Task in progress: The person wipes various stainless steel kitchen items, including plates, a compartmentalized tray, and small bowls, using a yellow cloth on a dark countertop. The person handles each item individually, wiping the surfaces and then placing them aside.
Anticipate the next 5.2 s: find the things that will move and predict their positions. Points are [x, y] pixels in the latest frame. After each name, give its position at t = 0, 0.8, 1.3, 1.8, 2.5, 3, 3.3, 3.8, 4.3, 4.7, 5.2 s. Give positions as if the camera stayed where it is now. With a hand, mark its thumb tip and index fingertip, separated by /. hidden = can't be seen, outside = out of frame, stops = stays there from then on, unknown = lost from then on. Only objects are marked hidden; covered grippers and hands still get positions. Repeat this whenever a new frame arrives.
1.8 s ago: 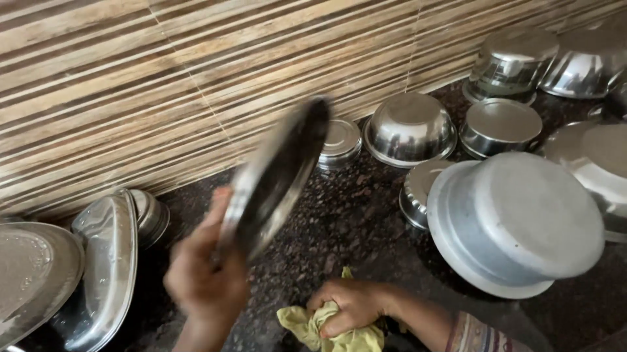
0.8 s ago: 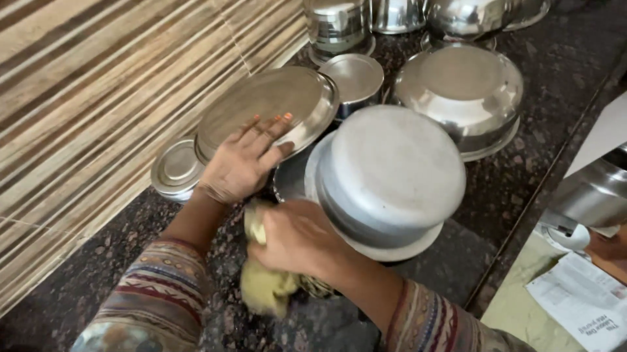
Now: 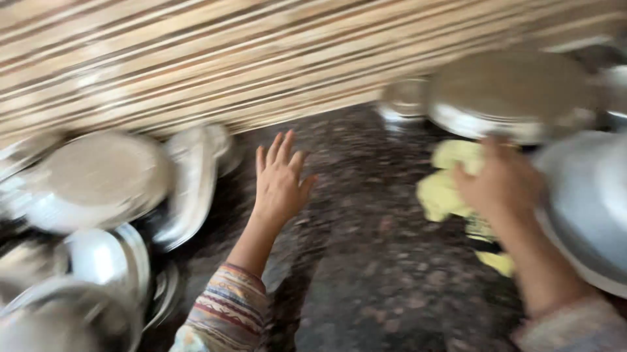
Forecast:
yellow cloth with black print: [458, 194] [423, 204] [387, 213] [390, 206] [357, 231] [349, 234] [326, 232] [357, 197] [396, 243] [346, 257] [345, 208]
embossed round steel plate: [98, 179] [47, 207] [2, 301] [71, 299] [269, 253] [270, 240] [269, 247] [273, 260] [279, 264] [290, 258] [274, 262]
left hand: [317, 177]/[314, 145] [70, 230]/[79, 222] [135, 229]/[160, 229] [160, 216]/[187, 220] [264, 219]/[285, 217] [266, 223]/[285, 222] [274, 226]/[292, 219] [278, 222]/[286, 247] [276, 221]/[292, 233] [277, 224]/[292, 227] [275, 215]/[286, 236]
right hand: [458, 167]/[487, 139] [419, 182]/[439, 164] [399, 207]/[405, 184] [404, 208]/[413, 186] [348, 271]/[335, 226] [326, 279]/[311, 240] [281, 274]/[278, 262] [333, 171]/[335, 155] [383, 235]/[385, 209] [303, 293]/[289, 262] [300, 190]/[294, 168]

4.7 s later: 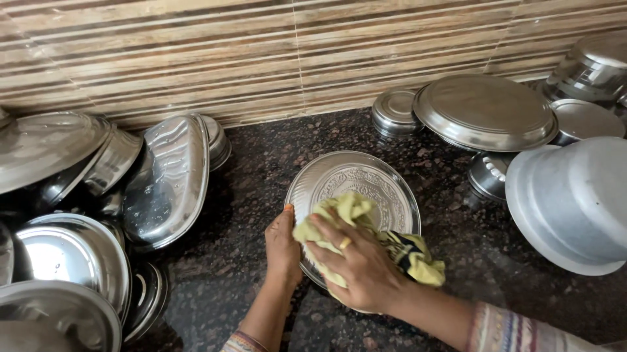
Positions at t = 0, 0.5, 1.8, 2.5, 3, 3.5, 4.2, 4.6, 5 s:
yellow cloth with black print: [364, 237] [359, 194] [429, 207] [378, 211] [370, 247] [392, 210] [433, 202] [376, 235] [354, 232]
embossed round steel plate: [353, 217] [348, 215] [340, 214] [339, 217] [346, 210] [331, 205] [328, 219] [329, 225] [328, 228]
left hand: [287, 210]/[303, 214] [287, 201]/[298, 222] [270, 194]/[291, 201] [278, 199]/[288, 225] [282, 197]/[298, 214] [261, 195]/[279, 201] [267, 215]/[274, 200] [268, 198]/[283, 196] [261, 199]/[277, 196]
right hand: [322, 272]/[311, 242] [316, 177]/[312, 155] [429, 194]/[423, 177] [355, 166]/[351, 139] [337, 252]/[330, 222] [393, 162]/[400, 147] [458, 163]/[443, 158] [362, 216]/[359, 206] [325, 284]/[296, 258]

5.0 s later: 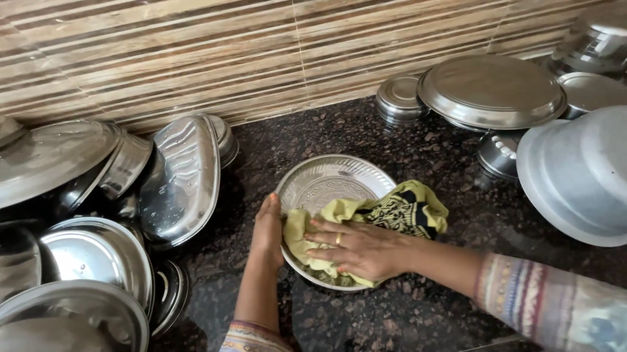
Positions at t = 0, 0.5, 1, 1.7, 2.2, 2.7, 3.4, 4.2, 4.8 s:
yellow cloth with black print: [364, 223] [376, 200] [385, 249] [368, 234] [328, 233] [384, 202] [335, 269] [380, 225] [335, 203]
embossed round steel plate: [338, 221] [356, 229] [361, 232] [367, 234] [374, 239] [370, 235] [370, 226] [364, 226] [369, 216]
left hand: [272, 196]/[287, 193] [297, 199]/[305, 204] [299, 198]/[303, 203] [303, 197]/[308, 202] [304, 200]/[306, 199] [310, 202]/[309, 206] [306, 201]/[308, 200] [304, 198]/[304, 201] [332, 200]/[304, 183]
right hand: [339, 274]/[309, 251] [337, 211]/[334, 182] [364, 247]/[360, 214] [383, 232]/[379, 184] [335, 256]/[317, 231] [370, 213]/[382, 185] [335, 287]/[331, 251] [381, 251]/[370, 222] [332, 230]/[316, 192]

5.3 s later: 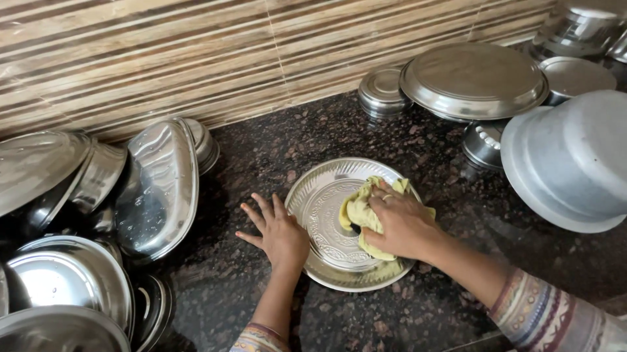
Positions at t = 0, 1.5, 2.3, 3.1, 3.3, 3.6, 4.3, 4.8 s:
yellow cloth with black print: [377, 215] [338, 260] [368, 239] [379, 218] [392, 248] [349, 302] [405, 231] [532, 98]
embossed round steel plate: [353, 224] [363, 232] [361, 228] [358, 231] [359, 232] [351, 225] [360, 184] [460, 88]
left hand: [291, 221]/[275, 195] [292, 213]/[290, 197] [291, 213]/[286, 206] [290, 212]/[287, 210] [290, 211]/[288, 210] [285, 210]/[283, 208] [254, 198]/[277, 193] [260, 195]/[280, 193]
right hand: [366, 233]/[373, 201] [346, 283]/[313, 258] [358, 261]/[349, 218] [370, 230]/[372, 199] [380, 260]/[387, 239] [359, 330]/[340, 281] [394, 252]/[402, 214] [538, 79]/[530, 74]

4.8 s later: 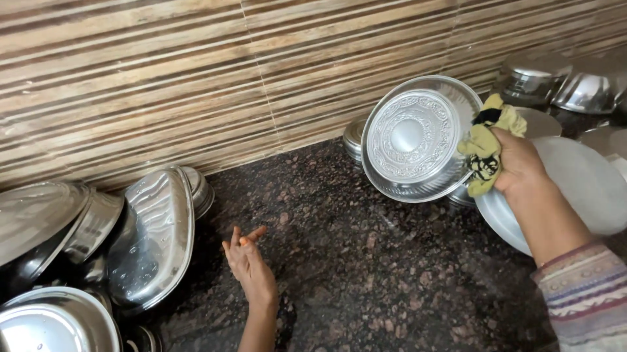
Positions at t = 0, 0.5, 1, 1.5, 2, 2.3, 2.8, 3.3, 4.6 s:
yellow cloth with black print: [488, 142] [513, 129] [503, 119] [518, 97] [462, 174] [435, 219] [413, 239] [413, 236] [412, 224]
embossed round steel plate: [423, 138] [441, 154] [438, 158] [348, 217] [348, 217] [348, 217] [347, 215] [346, 220] [469, 115]
left hand: [246, 237]/[266, 233] [245, 236]/[259, 228] [247, 234]/[259, 225] [258, 236]/[271, 227] [329, 260]/[314, 242] [323, 245]/[294, 225] [327, 218]/[291, 210] [290, 206]/[271, 215] [377, 170]/[356, 157]
right hand: [490, 126]/[483, 122] [509, 114]/[499, 114] [490, 109]/[490, 112] [509, 105]/[529, 93] [448, 181]/[455, 159] [432, 214]/[427, 194] [399, 235]/[395, 212] [407, 229]/[395, 213] [409, 213]/[403, 207]

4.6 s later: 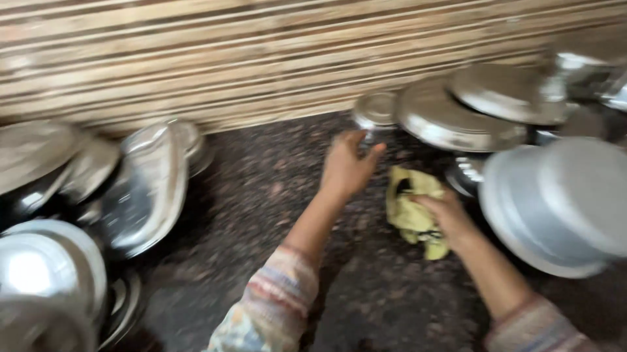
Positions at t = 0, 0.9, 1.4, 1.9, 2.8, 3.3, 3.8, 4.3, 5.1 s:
yellow cloth with black print: [416, 209] [417, 213] [421, 212] [424, 216] [379, 219] [298, 273] [335, 200] [254, 236] [350, 193]
steel compartment tray: [145, 189] [159, 182] [134, 151] [72, 133] [320, 250] [321, 250] [332, 264] [332, 262] [333, 255]
left hand: [381, 148]/[363, 131] [181, 208]/[179, 186] [120, 209]/[115, 196] [46, 231]/[15, 221] [233, 231]/[238, 221] [227, 227]/[237, 223] [240, 230]/[248, 228] [202, 218]/[249, 229] [242, 224]/[246, 225]
right hand: [414, 198]/[409, 190] [415, 199]/[411, 188] [419, 200]/[416, 189] [423, 204]/[418, 193] [389, 216]/[385, 189] [294, 307]/[276, 283] [330, 203]/[336, 184] [250, 248]/[246, 226] [340, 193]/[355, 176]

